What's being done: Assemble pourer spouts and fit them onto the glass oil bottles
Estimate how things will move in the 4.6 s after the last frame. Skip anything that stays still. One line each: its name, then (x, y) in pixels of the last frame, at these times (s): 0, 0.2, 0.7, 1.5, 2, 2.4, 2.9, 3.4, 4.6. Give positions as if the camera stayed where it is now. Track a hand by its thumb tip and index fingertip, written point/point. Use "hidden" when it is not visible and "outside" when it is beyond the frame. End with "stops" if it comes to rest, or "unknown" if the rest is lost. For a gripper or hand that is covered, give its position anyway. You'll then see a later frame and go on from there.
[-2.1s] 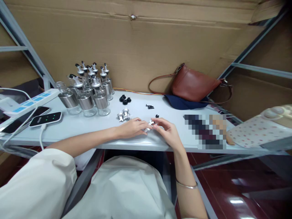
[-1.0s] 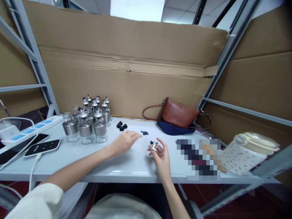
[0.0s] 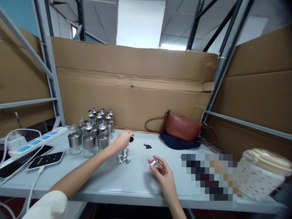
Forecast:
silver pourer spout: (154, 163) (157, 161) (156, 163) (150, 163) (148, 164) (147, 166) (151, 162) (146, 163) (144, 168)
black rubber stopper: (131, 139) (141, 152) (143, 159) (145, 164) (144, 164) (144, 166) (149, 163) (144, 163) (143, 165)
left hand: (128, 138)/(133, 138) (139, 148)/(145, 149) (142, 158)/(145, 156) (143, 164)/(143, 162) (143, 162)/(140, 161) (143, 164)/(140, 163) (143, 162)/(144, 158) (145, 165)/(145, 162) (146, 170)/(141, 164)
right hand: (151, 164)/(154, 158) (152, 160)/(158, 159) (150, 162)/(154, 159) (149, 166)/(151, 162) (147, 168)/(148, 163) (145, 169)/(146, 165) (153, 162)/(149, 160) (148, 164)/(145, 159) (146, 168)/(143, 163)

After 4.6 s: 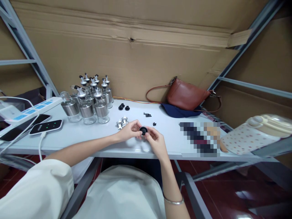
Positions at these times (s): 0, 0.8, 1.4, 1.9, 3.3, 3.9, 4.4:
silver pourer spout: (143, 133) (143, 135) (143, 136) (145, 131) (144, 127) stops
black spout lever: hidden hidden hidden hidden hidden (156, 121) (149, 134)
left hand: (145, 135)/(141, 129) (145, 137)/(140, 131) (144, 138)/(140, 133) (145, 130)/(146, 127) (145, 134)/(149, 128) (146, 136)/(149, 129) (145, 137)/(143, 122)
right hand: (145, 133)/(143, 128) (144, 136)/(144, 133) (145, 137)/(144, 134) (145, 132)/(146, 131) (155, 125)/(151, 123) (163, 122)/(158, 122) (151, 135)/(149, 138)

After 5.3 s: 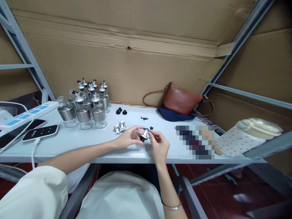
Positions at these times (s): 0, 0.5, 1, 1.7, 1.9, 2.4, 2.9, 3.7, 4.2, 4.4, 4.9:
black spout lever: (148, 130) (147, 130) (148, 129) (147, 129) (147, 128) (146, 128) (147, 129) (145, 128) (144, 128) (143, 129) (141, 130)
right hand: (149, 133)/(148, 133) (149, 133)/(147, 132) (151, 133)/(150, 130) (148, 133)/(147, 131) (149, 134)/(148, 131) (149, 134)/(147, 131) (150, 133)/(148, 132) (143, 138)/(146, 129) stops

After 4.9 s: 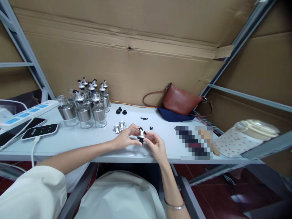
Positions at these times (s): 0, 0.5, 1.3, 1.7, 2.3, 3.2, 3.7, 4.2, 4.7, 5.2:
silver pourer spout: (142, 134) (143, 134) (146, 138) (145, 137) (146, 139) (144, 136) (146, 132) (145, 133) (146, 133) (148, 131)
black rubber stopper: (141, 141) (142, 139) (149, 142) (149, 141) (151, 141) (146, 141) (147, 137) (146, 138) (146, 138) (149, 136)
black spout lever: (141, 130) (142, 129) (143, 133) (141, 134) (142, 138) (141, 130) (143, 127) (142, 128) (142, 128) (145, 126)
glass oil bottle with steel sleeve: (68, 112) (68, 112) (68, 112) (68, 112) (68, 112) (68, 112) (68, 112) (68, 112) (64, 113) (79, 135)
left hand: (141, 146)/(140, 130) (143, 144)/(141, 130) (142, 135)/(142, 133) (141, 135)/(140, 136) (142, 140)/(141, 141) (139, 132)/(139, 131) (94, 73)/(94, 74) (93, 85)/(94, 88) (70, 99)/(62, 97) (80, 117)/(80, 114)
right hand: (143, 139)/(144, 134) (145, 137)/(146, 134) (149, 138)/(143, 132) (149, 136)/(143, 132) (150, 137)/(143, 136) (147, 137)/(145, 131) (148, 136)/(145, 133) (147, 136)/(143, 134) (147, 136)/(143, 134) (150, 134)/(147, 132)

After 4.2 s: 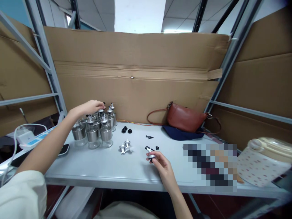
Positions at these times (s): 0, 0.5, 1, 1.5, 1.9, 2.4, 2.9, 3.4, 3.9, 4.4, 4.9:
silver pourer spout: (151, 154) (151, 154) (154, 151) (156, 139) (145, 139) (145, 141) (144, 144) (91, 129) (74, 117) (77, 117) (79, 117)
black rubber stopper: (152, 159) (152, 159) (155, 157) (153, 146) (143, 146) (144, 147) hidden hidden hidden hidden hidden
black spout lever: (147, 148) (148, 148) (150, 146) (156, 132) (148, 132) (147, 133) (145, 137) (88, 122) (72, 112) (76, 113) (78, 113)
glass oil bottle with steel sleeve: (79, 133) (78, 134) (88, 155) (133, 164) (141, 166) (141, 166) (141, 167) (97, 149) (79, 134) (82, 131) (82, 132)
left hand: (103, 108)/(103, 111) (84, 121)/(78, 120) (91, 138)/(91, 135) (139, 152)/(131, 138) (149, 154)/(140, 137) (148, 154)/(143, 137) (146, 153)/(142, 144) (97, 137)/(86, 132) (79, 121)/(72, 118) (81, 121)/(77, 118) (82, 122)/(74, 119)
right hand: (152, 158)/(149, 155) (153, 157)/(149, 155) (156, 155)/(152, 153) (152, 155)/(155, 138) (142, 151)/(141, 138) (144, 150)/(140, 141) (145, 149)/(139, 147) (157, 157)/(157, 148) (146, 162)/(145, 160) (147, 163)/(144, 162) (147, 163)/(144, 162)

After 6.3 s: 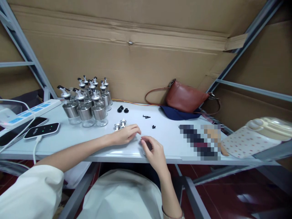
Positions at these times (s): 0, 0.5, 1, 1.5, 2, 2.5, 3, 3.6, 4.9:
silver pourer spout: hidden (136, 140) (142, 138) (143, 137) (144, 137) (143, 136) stops
small black spout cap: hidden hidden hidden hidden hidden (156, 130) (153, 130) (149, 131) (150, 131)
left hand: (136, 133)/(140, 136) (137, 133)/(143, 134) (143, 142)/(144, 138) (143, 145)/(144, 137) (143, 145)/(148, 140) (143, 144)/(147, 139) unknown
right hand: (143, 141)/(140, 140) (136, 143)/(136, 143) (147, 134)/(145, 134) (147, 134)/(146, 134) (162, 130)/(160, 124) (157, 133)/(154, 130) (145, 136)/(141, 136) (149, 132)/(147, 130) (151, 132)/(149, 130)

